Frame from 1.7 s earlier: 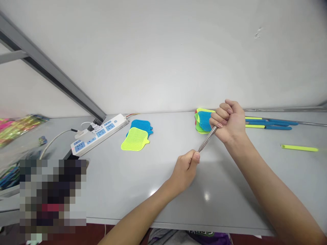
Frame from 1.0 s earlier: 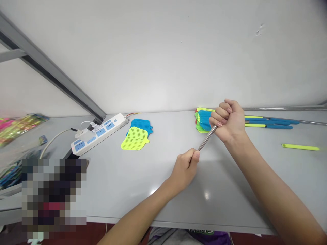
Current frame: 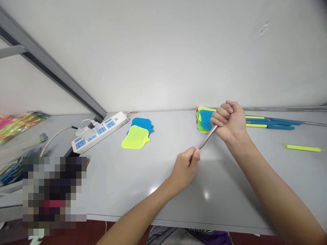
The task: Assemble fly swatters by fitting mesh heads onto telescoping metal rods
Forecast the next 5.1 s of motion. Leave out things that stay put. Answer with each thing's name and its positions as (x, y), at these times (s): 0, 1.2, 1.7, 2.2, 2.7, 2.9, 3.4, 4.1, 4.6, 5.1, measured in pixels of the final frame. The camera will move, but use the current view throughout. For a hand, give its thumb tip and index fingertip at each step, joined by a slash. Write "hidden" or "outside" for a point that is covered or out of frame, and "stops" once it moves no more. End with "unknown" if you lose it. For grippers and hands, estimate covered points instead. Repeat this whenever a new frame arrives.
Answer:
telescoping metal rod: (210, 134) (208, 135) (206, 136) (205, 136) (205, 137) (205, 137) stops
right hand: (226, 101)/(232, 113) (223, 105)/(228, 115) (215, 110)/(220, 119) (213, 112)/(219, 120) (211, 114)/(216, 120) (210, 114)/(216, 120) (209, 114)/(215, 121) (207, 113)/(213, 119) (208, 114)/(209, 117) (207, 114)/(210, 118)

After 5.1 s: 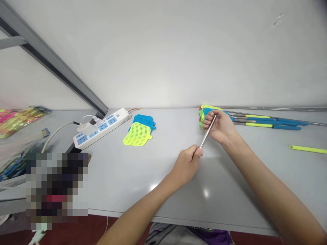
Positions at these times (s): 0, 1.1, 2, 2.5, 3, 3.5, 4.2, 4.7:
telescoping metal rod: (206, 134) (206, 135) (206, 132) (201, 131) (204, 133) (204, 126) (223, 118) (220, 117)
left hand: (200, 150)/(203, 158) (199, 149)/(201, 158) (200, 146)/(197, 158) (196, 145)/(196, 156) (198, 145)/(200, 154) (178, 134)/(179, 134) (142, 127)/(126, 127) (144, 129)/(126, 131)
right hand: (211, 112)/(214, 116) (211, 114)/(216, 118) (222, 103)/(219, 108) (262, 96)/(253, 101) (213, 113)/(208, 119) (220, 106)/(217, 113) (235, 100)/(238, 105) (234, 102)/(236, 105)

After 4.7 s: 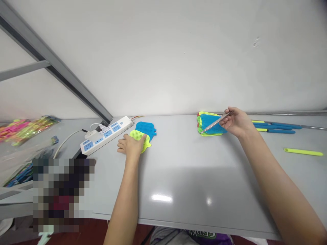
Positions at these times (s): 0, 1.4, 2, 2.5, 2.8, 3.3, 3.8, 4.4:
neon yellow mesh swatter head: (138, 142) (183, 142) stops
left hand: (145, 135)/(129, 137) (174, 137)/(175, 135) stops

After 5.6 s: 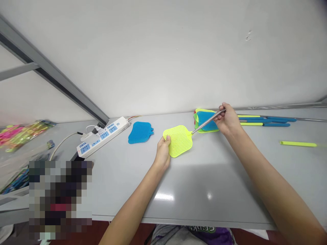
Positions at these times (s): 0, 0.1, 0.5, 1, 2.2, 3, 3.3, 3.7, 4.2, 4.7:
right hand: (223, 104)/(223, 109) (223, 104)/(223, 108) (226, 102)/(227, 108) (224, 102)/(225, 108) (230, 100)/(227, 108) (230, 101)/(227, 109) (230, 101)/(228, 109) (230, 102)/(228, 109) stops

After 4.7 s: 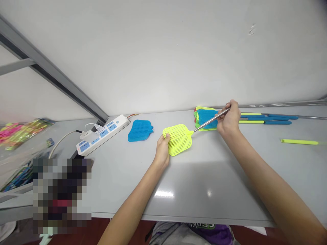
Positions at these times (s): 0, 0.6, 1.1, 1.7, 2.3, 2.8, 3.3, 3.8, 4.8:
telescoping metal rod: (212, 119) (212, 119) (213, 120) (213, 121) (213, 122) (214, 124) (216, 123) stops
right hand: (231, 101)/(229, 107) (231, 102)/(230, 108) (231, 101)/(230, 108) (230, 102)/(230, 108) (230, 102)/(230, 109) (228, 103)/(228, 110) (238, 99)/(232, 110) (247, 95)/(235, 110) (239, 99)/(234, 111)

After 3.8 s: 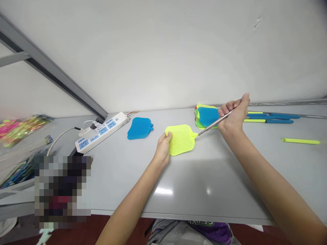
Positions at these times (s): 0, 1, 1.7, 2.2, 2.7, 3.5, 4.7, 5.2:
right hand: (250, 93)/(237, 107) (242, 96)/(236, 109) (242, 95)/(236, 109) (251, 96)/(241, 111) (243, 90)/(237, 109) (241, 91)/(235, 110) (228, 93)/(226, 113) (226, 94)/(225, 114)

